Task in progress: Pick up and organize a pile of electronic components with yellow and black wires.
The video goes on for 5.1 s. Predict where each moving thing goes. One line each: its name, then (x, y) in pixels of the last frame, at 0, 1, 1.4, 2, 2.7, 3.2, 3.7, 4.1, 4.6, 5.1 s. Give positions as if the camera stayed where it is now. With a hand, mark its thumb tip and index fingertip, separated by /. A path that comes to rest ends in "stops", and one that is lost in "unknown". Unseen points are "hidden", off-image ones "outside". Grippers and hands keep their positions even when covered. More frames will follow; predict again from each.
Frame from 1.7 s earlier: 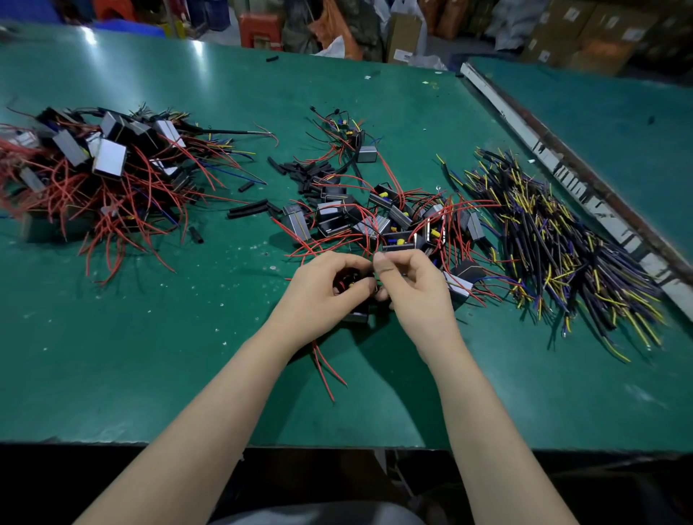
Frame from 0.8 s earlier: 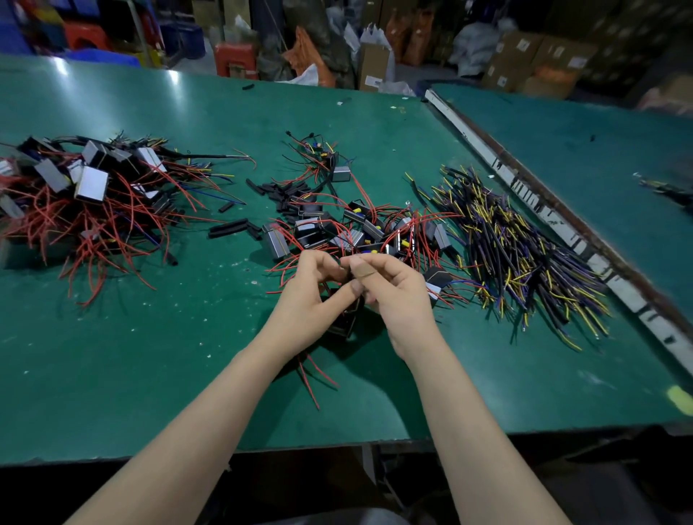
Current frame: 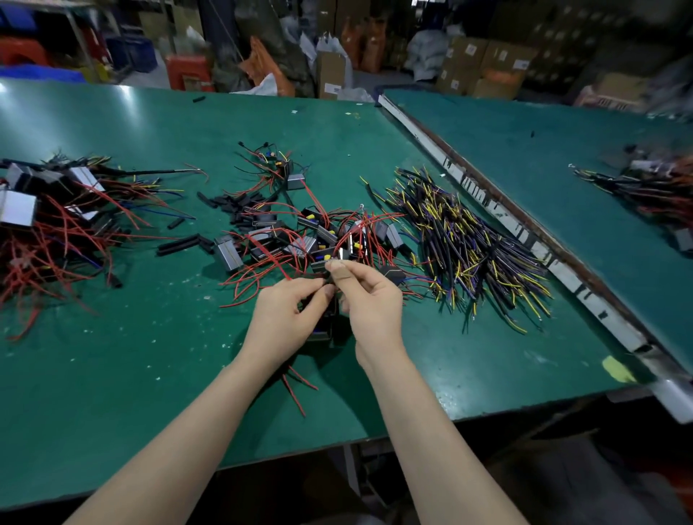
black module with red wires: (322, 326) (314, 325) (311, 330) (316, 337) (318, 340) (317, 345) stops
black cable with yellow and purple wires: hidden (511, 205) (424, 224) (414, 250) (416, 263) (411, 263) (511, 228) (507, 241) hidden hidden
black cable with yellow and purple wires: hidden hidden hidden hidden hidden hidden hidden hidden (492, 264) (477, 187)
left hand: (329, 286)/(332, 295) (324, 289)/(326, 288) (321, 290)/(324, 293) (330, 298)/(328, 300) (338, 307)/(349, 286) (338, 296)/(342, 291) (338, 306)/(342, 300) (337, 306)/(339, 301) (336, 304)/(338, 302) (333, 301)/(335, 302)
right hand: (332, 267)/(328, 264) (503, 232)/(501, 233) (391, 246)/(396, 243) (364, 267)/(367, 257) (361, 268)/(375, 266) (352, 273)/(363, 269) (479, 224)/(476, 243) (498, 239)/(514, 242) (496, 250)/(491, 259) (472, 210)/(470, 206)

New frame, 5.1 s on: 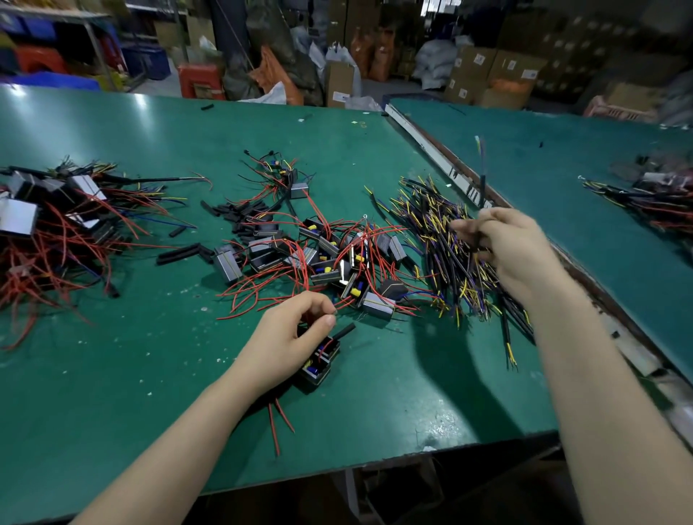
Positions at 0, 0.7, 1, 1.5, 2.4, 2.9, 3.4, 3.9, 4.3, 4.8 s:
black cable with yellow and purple wires: (482, 201) (415, 251) (419, 247) (376, 274) (398, 265) (391, 257) (405, 282) (420, 270) (465, 267) (452, 290)
left hand: (331, 316)/(334, 317) (326, 315)/(326, 314) (327, 314)/(328, 315) (329, 317)/(332, 291) (336, 314)/(340, 313) (327, 311)/(330, 315) (322, 300)/(319, 303) (336, 273)/(335, 278) (356, 272)/(351, 277) (361, 329)/(355, 330)
right hand: (477, 224)/(474, 220) (423, 233)/(394, 240) (389, 262)/(399, 226) (386, 258)/(387, 245) (389, 269)/(405, 249) (344, 291)/(378, 245) (338, 299)/(339, 295) (348, 281)/(344, 273) (380, 276)/(388, 270) (380, 305)/(389, 287)

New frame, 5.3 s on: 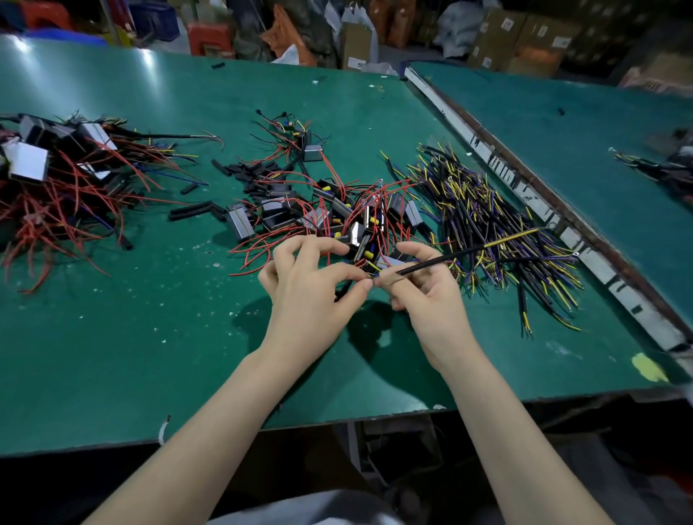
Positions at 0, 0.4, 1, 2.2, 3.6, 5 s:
black module with red wires: hidden hidden (340, 291) (330, 297) stops
black cable with yellow and purple wires: (453, 255) (450, 256) (447, 258) (451, 266) (458, 256) (410, 221)
left hand: (368, 282)/(366, 281) (366, 274)/(364, 277) (356, 267)/(352, 275) (351, 285)/(346, 289) (355, 292)/(352, 293) (362, 282)/(368, 284)
right hand: (377, 275)/(394, 249) (374, 277)/(387, 255) (366, 277)/(371, 275) (372, 265)/(366, 271) (385, 271)/(379, 275) (370, 277)/(366, 293)

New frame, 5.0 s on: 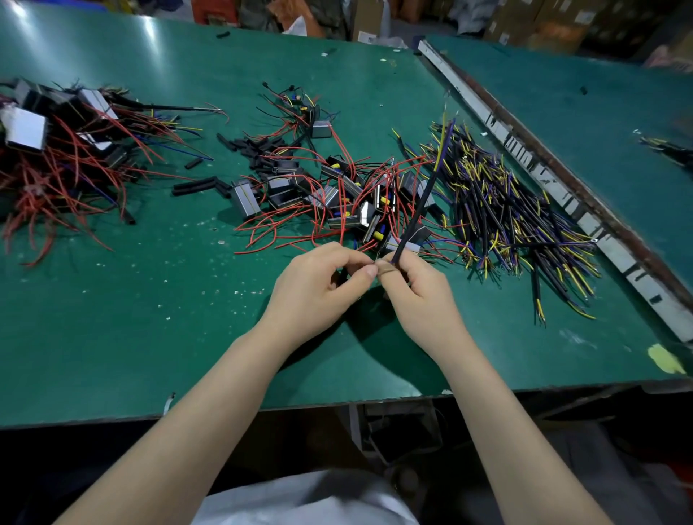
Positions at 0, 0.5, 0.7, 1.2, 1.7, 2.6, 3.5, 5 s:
black module with red wires: (339, 281) (341, 303) (340, 284) (339, 287) (342, 286) (336, 312) stops
black cable with yellow and purple wires: (422, 201) (426, 202) (434, 203) (445, 210) (491, 259) (453, 255) (448, 242) (459, 253)
left hand: (370, 265)/(376, 266) (368, 266)/(373, 269) (363, 283)/(378, 263) (361, 282)/(376, 264) (361, 283)/(375, 267) (358, 262)/(356, 273) (361, 278)/(373, 268) (371, 271)/(374, 263)
right hand: (378, 260)/(374, 277) (383, 257)/(381, 278) (389, 257)/(384, 276) (390, 257)/(380, 275) (422, 236)/(396, 238) (367, 255)/(374, 225) (372, 267)/(388, 248) (374, 266)/(391, 263)

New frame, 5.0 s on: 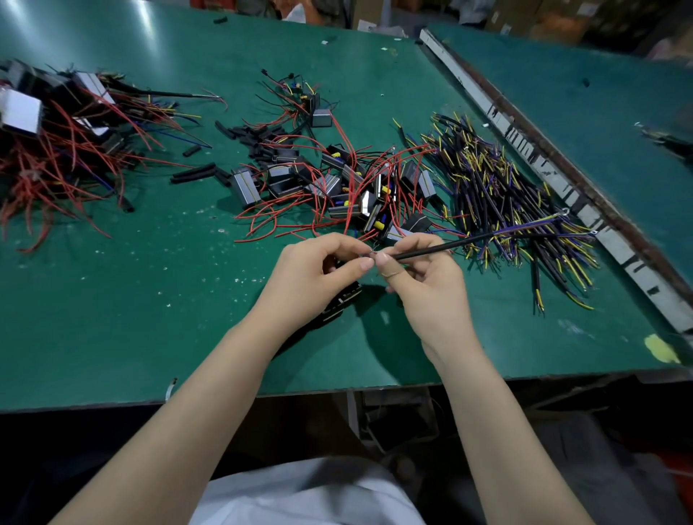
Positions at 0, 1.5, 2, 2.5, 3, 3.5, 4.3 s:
left hand: (372, 260)/(375, 253) (355, 256)/(361, 248) (361, 256)/(369, 257) (364, 250)/(369, 247) (367, 257)/(370, 252) (373, 263)/(377, 255) (362, 254)/(369, 245)
right hand: (375, 256)/(392, 252) (372, 247)/(387, 237) (388, 236)/(372, 241) (381, 243)/(381, 234) (382, 247)/(382, 239) (391, 242)/(394, 237) (386, 247)/(393, 237)

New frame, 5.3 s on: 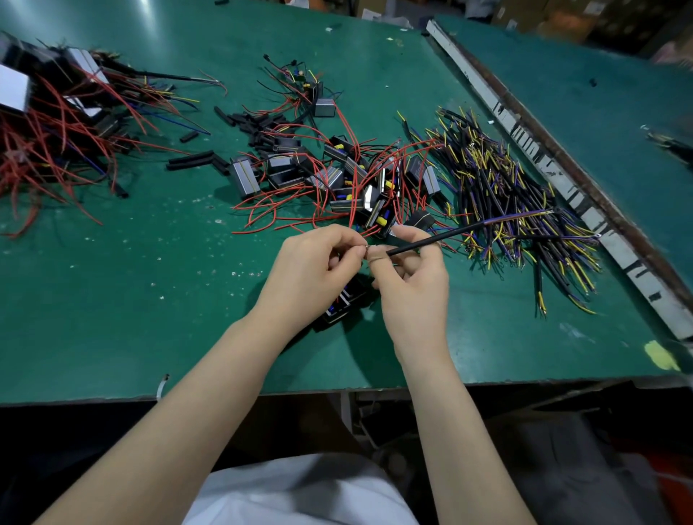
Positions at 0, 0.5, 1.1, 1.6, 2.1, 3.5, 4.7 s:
black cable with yellow and purple wires: (455, 232) (454, 231) (452, 245) (464, 248) (472, 253) (403, 265) (394, 271)
left hand: (358, 248)/(366, 248) (358, 244)/(364, 246) (362, 240)/(370, 246) (363, 244)/(372, 247) (360, 242)/(369, 248) (372, 256)/(379, 264) (372, 264)/(374, 254)
right hand: (370, 246)/(388, 230) (369, 249)/(390, 231) (394, 274)/(401, 289) (370, 248)/(380, 233) (374, 242)/(377, 238) (386, 265)/(372, 248) (384, 248)/(376, 267)

